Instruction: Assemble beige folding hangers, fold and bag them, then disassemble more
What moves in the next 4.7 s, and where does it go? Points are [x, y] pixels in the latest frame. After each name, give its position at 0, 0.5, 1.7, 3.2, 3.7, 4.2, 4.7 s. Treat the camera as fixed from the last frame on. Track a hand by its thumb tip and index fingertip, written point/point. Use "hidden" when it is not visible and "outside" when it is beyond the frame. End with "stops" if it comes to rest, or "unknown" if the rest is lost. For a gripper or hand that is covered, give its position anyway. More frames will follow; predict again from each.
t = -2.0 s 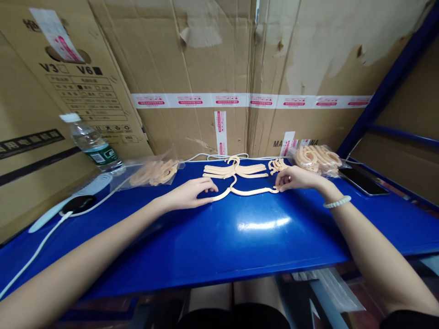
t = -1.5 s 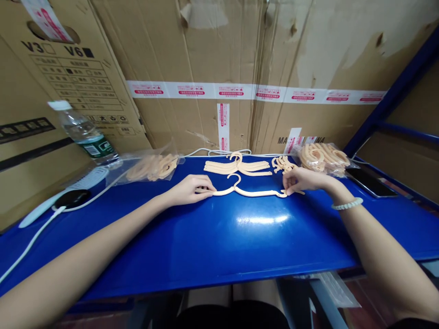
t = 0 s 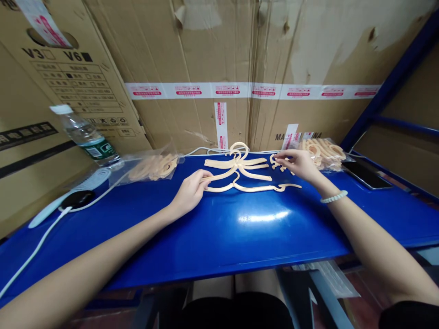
beige plastic hanger: [238, 164] [233, 161] [229, 160] [233, 164] [232, 158] [227, 161] [233, 184]
small beige hook piece: hidden [275, 159] [283, 143] [277, 158] [284, 155] [284, 152] [287, 183]
left hand: [208, 179]/[212, 179] [206, 179]/[209, 179] [204, 177]/[206, 177] [204, 179]/[207, 178] [206, 179]/[209, 177] [204, 179]/[206, 179] [208, 190]/[206, 191]
right hand: [276, 161]/[273, 160] [272, 168]/[270, 171] [274, 160]/[274, 156] [265, 168]/[273, 168] [265, 164]/[274, 165] [279, 151]/[277, 153] [288, 185]/[288, 184]

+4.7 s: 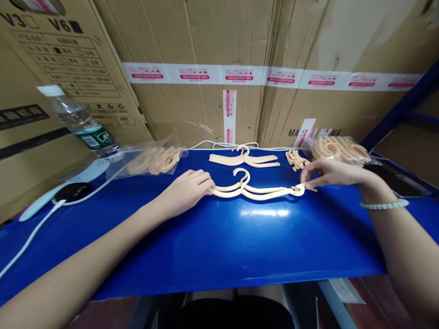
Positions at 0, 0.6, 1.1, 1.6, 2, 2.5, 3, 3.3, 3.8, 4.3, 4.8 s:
left hand: [213, 190]/[211, 191] [213, 190]/[215, 186] [218, 189]/[221, 187] [217, 189]/[220, 184] [216, 188]/[220, 187] [216, 187]/[216, 187] [215, 186]/[216, 185] [210, 178]/[209, 175] [210, 178]/[209, 176] [209, 180]/[214, 179] [210, 182]/[215, 182]
right hand: [305, 189]/[304, 187] [301, 195]/[295, 187] [297, 185]/[301, 184] [300, 179]/[300, 175] [296, 193]/[295, 184] [289, 191]/[292, 186] [288, 186]/[292, 184] [292, 166]/[295, 167] [302, 155]/[302, 158] [301, 154]/[300, 157] [284, 167]/[279, 165]

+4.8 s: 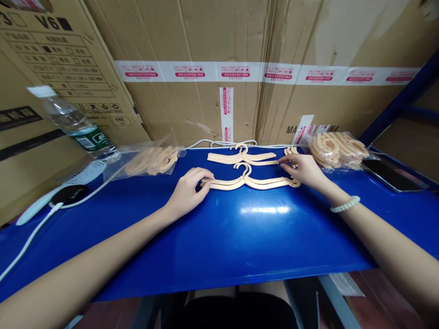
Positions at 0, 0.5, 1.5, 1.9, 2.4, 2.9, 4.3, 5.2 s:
beige plastic hanger: [243, 158] [242, 158] [238, 161] [237, 162] [237, 162] [235, 159] [234, 163] [236, 164]
left hand: [209, 181]/[214, 181] [210, 181]/[216, 183] [211, 177]/[218, 170] [212, 179]/[221, 175] [211, 179]/[220, 175] [210, 178]/[218, 173] stops
right hand: [283, 164]/[277, 162] [275, 165]/[273, 166] [270, 179]/[280, 179] [294, 156]/[292, 155] [295, 162]/[291, 162] [296, 162]/[293, 160] [281, 163]/[283, 167] [278, 168]/[281, 171]

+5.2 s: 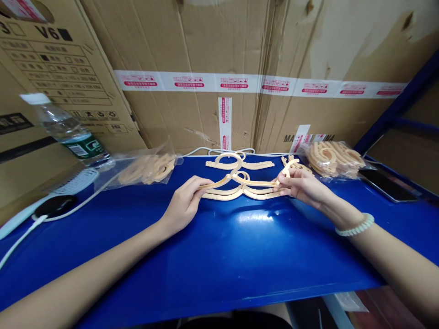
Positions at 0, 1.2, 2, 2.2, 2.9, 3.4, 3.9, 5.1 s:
beige plastic hanger: [234, 175] [241, 188] [242, 186] [243, 185] [242, 184] [239, 184] stops
small beige hook piece: [289, 166] [295, 189] [297, 186] [297, 186] hidden hidden [294, 182] [294, 182]
left hand: [206, 186]/[213, 186] [207, 198]/[208, 201] [210, 199]/[212, 202] [210, 198]/[213, 201] [212, 198]/[222, 191] [210, 195]/[220, 190] [201, 183]/[204, 178] [202, 185]/[204, 180]
right hand: [277, 179]/[280, 182] [294, 168]/[298, 172] [295, 192]/[299, 191] [295, 193]/[302, 191] [280, 198]/[278, 187] [278, 196]/[275, 185] [293, 177]/[306, 181] [316, 193]/[315, 194]

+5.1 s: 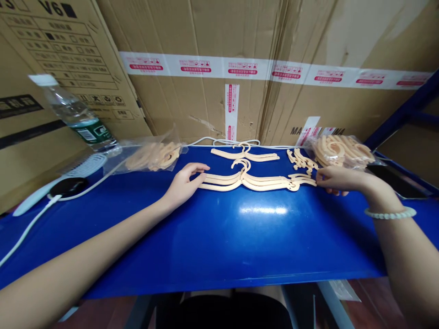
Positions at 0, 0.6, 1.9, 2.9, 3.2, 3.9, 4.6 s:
beige plastic hanger: [244, 155] [244, 155] [244, 155] [245, 156] [248, 147] [241, 171] [241, 170]
left hand: [208, 174]/[209, 169] [206, 173]/[209, 169] [204, 173]/[207, 167] [207, 173]/[212, 170] [205, 171]/[211, 167] [219, 184]/[229, 177] [221, 189]/[233, 182]

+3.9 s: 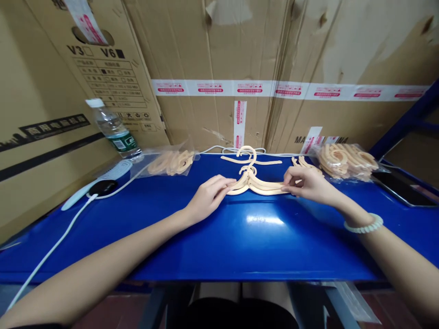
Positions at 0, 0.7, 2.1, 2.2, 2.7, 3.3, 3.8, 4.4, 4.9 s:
small beige hook piece: hidden [311, 173] [303, 162] [302, 166] [297, 167] [295, 166] [303, 164] [301, 165] [295, 167]
right hand: [281, 189]/[287, 187] [310, 172]/[306, 172] [287, 175]/[290, 176] [287, 176]/[289, 178] [287, 181]/[290, 183] [281, 181]/[285, 181] [279, 180]/[285, 182] [288, 175]/[291, 178] [284, 180]/[287, 182]

